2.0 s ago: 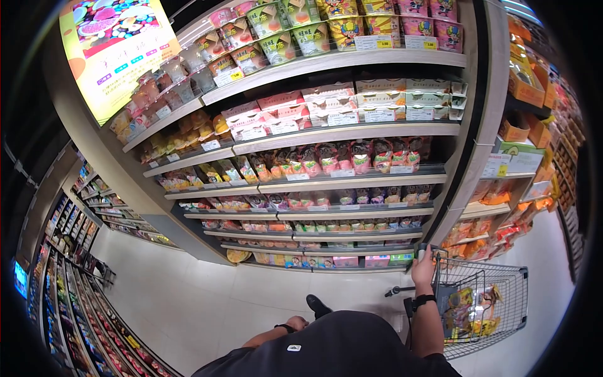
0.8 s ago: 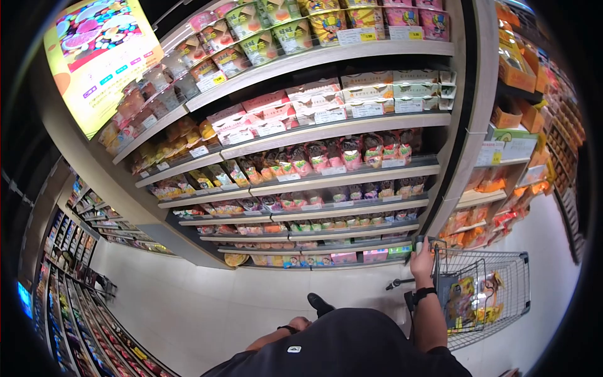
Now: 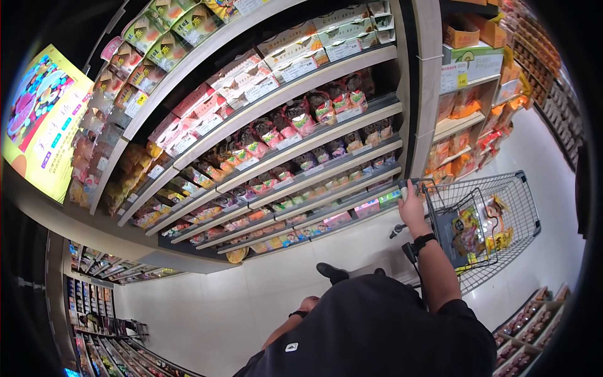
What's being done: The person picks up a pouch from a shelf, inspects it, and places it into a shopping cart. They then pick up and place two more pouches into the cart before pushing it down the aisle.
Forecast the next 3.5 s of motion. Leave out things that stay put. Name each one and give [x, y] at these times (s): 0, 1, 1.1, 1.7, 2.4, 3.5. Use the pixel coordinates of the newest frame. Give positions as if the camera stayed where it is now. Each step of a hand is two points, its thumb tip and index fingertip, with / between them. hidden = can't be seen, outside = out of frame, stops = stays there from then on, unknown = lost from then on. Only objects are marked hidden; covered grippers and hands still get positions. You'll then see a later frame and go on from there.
metal wire shopping cart: [479, 226] [475, 226] [474, 227] [476, 223] [470, 235] [446, 274]
left hand: [323, 300]/[319, 301] [323, 302]/[321, 305] [323, 303]/[322, 306] [321, 305]/[319, 309] [296, 319]/[296, 326] [277, 324]/[278, 328]
right hand: [401, 201]/[411, 179] [401, 201]/[410, 180] [401, 201]/[410, 180] [403, 201]/[410, 180] [403, 211]/[410, 190] [420, 316]/[428, 315]

